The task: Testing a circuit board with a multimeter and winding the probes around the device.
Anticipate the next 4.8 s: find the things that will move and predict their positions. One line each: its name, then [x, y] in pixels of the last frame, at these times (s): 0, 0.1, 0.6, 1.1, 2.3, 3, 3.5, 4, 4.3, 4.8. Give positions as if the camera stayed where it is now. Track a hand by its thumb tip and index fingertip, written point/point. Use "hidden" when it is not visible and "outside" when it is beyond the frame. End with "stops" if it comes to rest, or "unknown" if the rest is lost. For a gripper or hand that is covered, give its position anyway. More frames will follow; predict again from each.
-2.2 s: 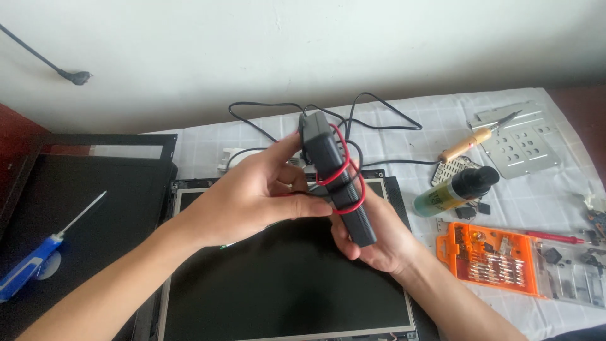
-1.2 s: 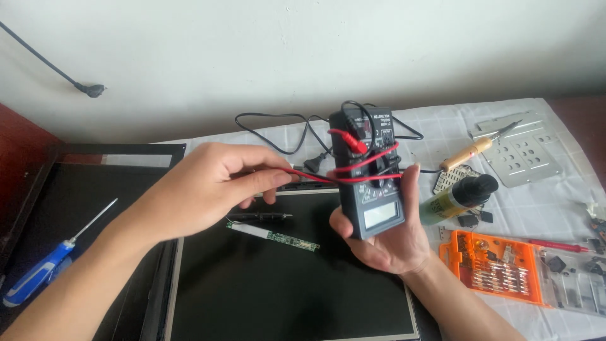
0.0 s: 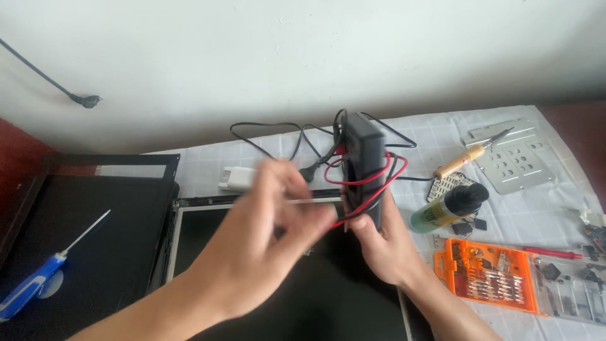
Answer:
black multimeter with red and black probe leads: [363, 170] [345, 174] [342, 179] [347, 170] [341, 174] [342, 191] [345, 192] [332, 194] [340, 188] [347, 177]
left hand: [327, 217]/[302, 197] [340, 275]/[305, 295] [295, 166]/[308, 133] [319, 203]/[302, 201] [373, 227]/[391, 214] [330, 163]/[334, 154] [334, 156]/[345, 147] [336, 158]/[338, 169] [345, 151]/[346, 145] [331, 166]/[347, 191]
right hand: [356, 216]/[353, 183] [344, 213]/[352, 165] [366, 211]/[346, 164] [338, 199]/[372, 147] [355, 210]/[362, 154] [340, 206]/[342, 158] [338, 206]/[351, 156] [333, 207]/[348, 170] [329, 201]/[361, 163] [327, 212]/[365, 164]

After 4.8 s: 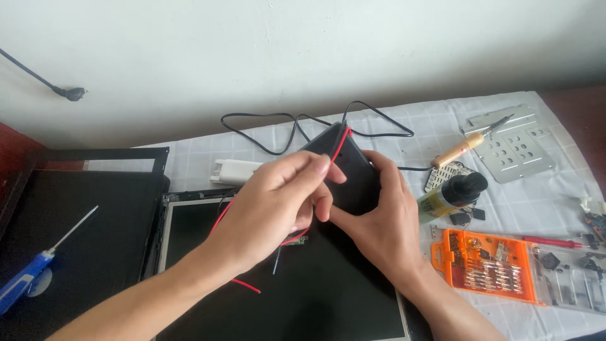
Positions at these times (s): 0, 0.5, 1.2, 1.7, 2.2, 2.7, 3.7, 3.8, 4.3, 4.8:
black multimeter with red and black probe leads: [343, 170] [342, 168] [362, 163] [366, 168] [358, 184] [353, 172] [342, 190] [343, 182] [352, 156] [357, 154]
left hand: [325, 160]/[342, 186] [325, 168]/[334, 194] [335, 177]/[322, 192] [321, 166]/[321, 179] [358, 192]/[363, 156] [336, 177]/[346, 163] [338, 195]/[335, 212] [335, 196]/[340, 203] [327, 185]/[311, 206] [324, 177]/[329, 185]
right hand: [322, 207]/[361, 157] [337, 196]/[348, 168] [404, 158]/[343, 159] [413, 158]/[343, 160] [353, 184]/[322, 184] [383, 177]/[341, 167] [332, 212]/[327, 201] [335, 210]/[329, 196] [382, 166]/[337, 161] [396, 159]/[351, 159]

